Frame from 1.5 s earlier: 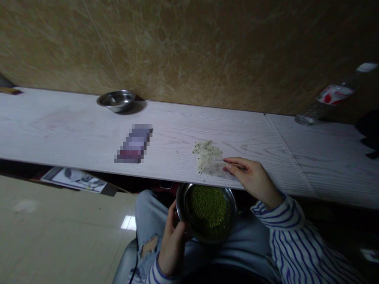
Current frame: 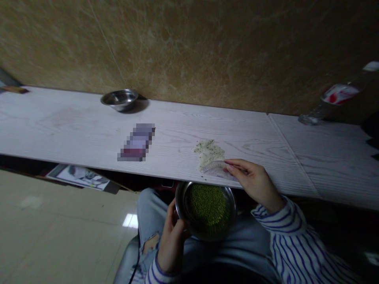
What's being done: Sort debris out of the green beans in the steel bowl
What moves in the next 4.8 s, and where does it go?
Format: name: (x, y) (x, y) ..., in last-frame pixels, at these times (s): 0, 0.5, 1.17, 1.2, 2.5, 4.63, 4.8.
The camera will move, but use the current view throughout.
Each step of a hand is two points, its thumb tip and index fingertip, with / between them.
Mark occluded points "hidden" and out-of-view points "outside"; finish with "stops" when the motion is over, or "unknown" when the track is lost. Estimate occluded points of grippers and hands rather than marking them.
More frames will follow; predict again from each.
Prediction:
steel bowl of green mung beans: (206, 210) (206, 210) hidden hidden (206, 210) (198, 205) (197, 204)
clear plastic protractor: (217, 168) (212, 176) (218, 165) (219, 165) (219, 170) (223, 132) (218, 135)
right hand: (226, 166)/(221, 163) (221, 173)/(217, 170) (227, 165)/(223, 160) (229, 165)/(224, 160) (228, 169)/(224, 165) (228, 130)/(227, 130) (220, 133)/(221, 132)

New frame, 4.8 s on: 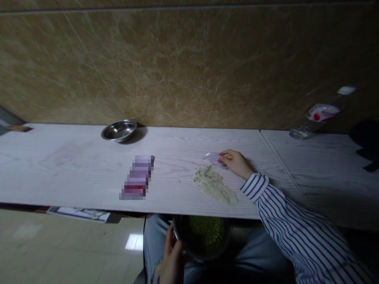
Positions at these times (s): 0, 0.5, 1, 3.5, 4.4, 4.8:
clear plastic protractor: (215, 159) (204, 168) (203, 175) (199, 194) (216, 187) (212, 182)
right hand: (217, 158)/(218, 156) (207, 166)/(206, 165) (210, 171)/(207, 169) (207, 199)/(202, 194) (225, 191)/(222, 186) (220, 186)/(218, 181)

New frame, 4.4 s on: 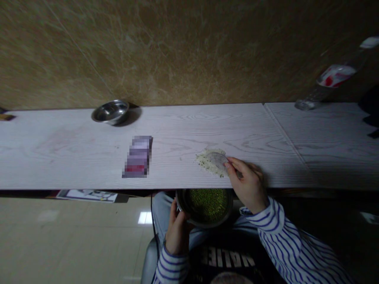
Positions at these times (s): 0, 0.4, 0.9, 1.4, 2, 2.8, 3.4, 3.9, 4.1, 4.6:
clear plastic protractor: (219, 161) (214, 157) (205, 163) (216, 170) (218, 178) (218, 177) (215, 174) (213, 177) (213, 176) (208, 182)
right hand: (228, 164)/(224, 159) (223, 159)/(220, 155) (213, 166)/(210, 162) (225, 173)/(222, 169) (229, 180)/(227, 177) (230, 180)/(225, 177) (226, 177)/(221, 174) (224, 177)/(219, 175) (224, 177)/(219, 176) (219, 181)/(216, 179)

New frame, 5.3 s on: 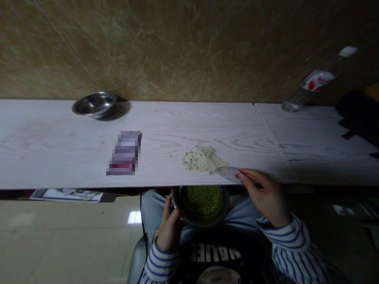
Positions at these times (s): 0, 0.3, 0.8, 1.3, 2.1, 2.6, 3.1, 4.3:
clear plastic protractor: (229, 174) (224, 174) (226, 173) (223, 174) (218, 176) (219, 172) (216, 173) (217, 161)
right hand: (240, 176)/(238, 171) (235, 176)/(232, 171) (237, 176)/(234, 172) (234, 176)/(231, 171) (229, 177)/(225, 173) (229, 172)/(226, 168) (227, 174)/(224, 170) (226, 162)/(223, 158)

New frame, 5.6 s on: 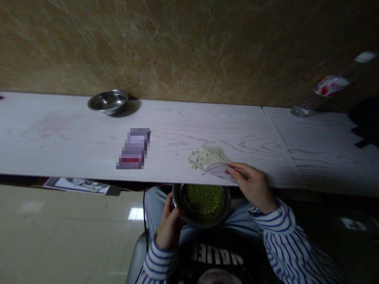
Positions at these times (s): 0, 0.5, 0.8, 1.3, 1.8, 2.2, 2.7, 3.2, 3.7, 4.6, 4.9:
clear plastic protractor: (219, 170) (214, 172) (211, 178) (217, 168) (229, 149) (215, 148) (206, 153) (215, 162) (204, 179) (215, 161) (218, 166)
right hand: (229, 170)/(225, 166) (223, 171)/(218, 168) (222, 176)/(218, 172) (222, 170)/(220, 166) (235, 147)/(235, 146) (222, 147)/(220, 145) (213, 155)/(210, 152) (223, 161)/(219, 157) (215, 177)/(210, 173) (225, 161)/(221, 158) (227, 166)/(223, 163)

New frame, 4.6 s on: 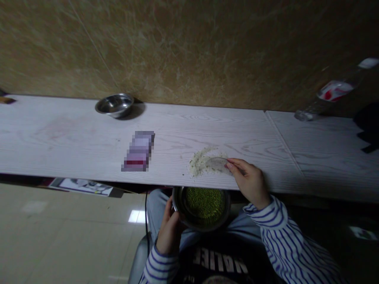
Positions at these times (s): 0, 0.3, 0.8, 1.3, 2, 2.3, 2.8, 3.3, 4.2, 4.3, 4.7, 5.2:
clear plastic protractor: (219, 165) (222, 170) (216, 174) (221, 180) (224, 177) (220, 178) (222, 178) (221, 179) (218, 179) (217, 179) (222, 177) (219, 177)
right hand: (229, 165)/(225, 162) (231, 170)/(227, 166) (228, 174)/(223, 171) (233, 180)/(229, 176) (234, 177)/(231, 174) (231, 178)/(228, 174) (232, 178)/(229, 175) (232, 179)/(229, 175) (228, 178)/(224, 175) stops

